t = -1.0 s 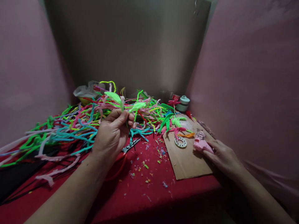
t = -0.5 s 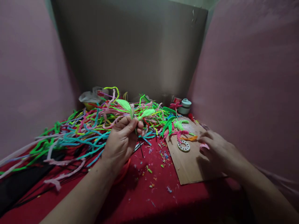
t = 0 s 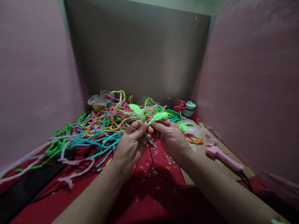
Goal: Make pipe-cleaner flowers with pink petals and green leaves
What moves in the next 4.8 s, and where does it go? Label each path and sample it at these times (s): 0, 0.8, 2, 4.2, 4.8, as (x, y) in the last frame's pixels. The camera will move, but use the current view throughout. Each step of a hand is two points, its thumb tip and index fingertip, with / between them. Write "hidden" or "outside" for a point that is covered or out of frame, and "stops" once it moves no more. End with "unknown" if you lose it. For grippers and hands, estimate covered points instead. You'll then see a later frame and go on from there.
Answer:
pipe-cleaner flower stem with green leaf: (142, 118) (150, 122) (154, 131) (146, 122) (156, 130)
light green pipe-cleaner leaf: (159, 116) (161, 117) (163, 123) (152, 113) (163, 124)
light green pipe-cleaner leaf: (184, 126) (184, 126) (184, 126) (197, 102) (167, 121)
left hand: (149, 125)/(148, 127) (154, 128)/(151, 134) (159, 139)/(158, 140) (152, 127)/(150, 128) (162, 135)/(161, 135)
right hand: (152, 123)/(153, 128) (154, 126)/(153, 128) (157, 134)/(156, 133) (195, 103)/(198, 103) (169, 127)/(173, 129)

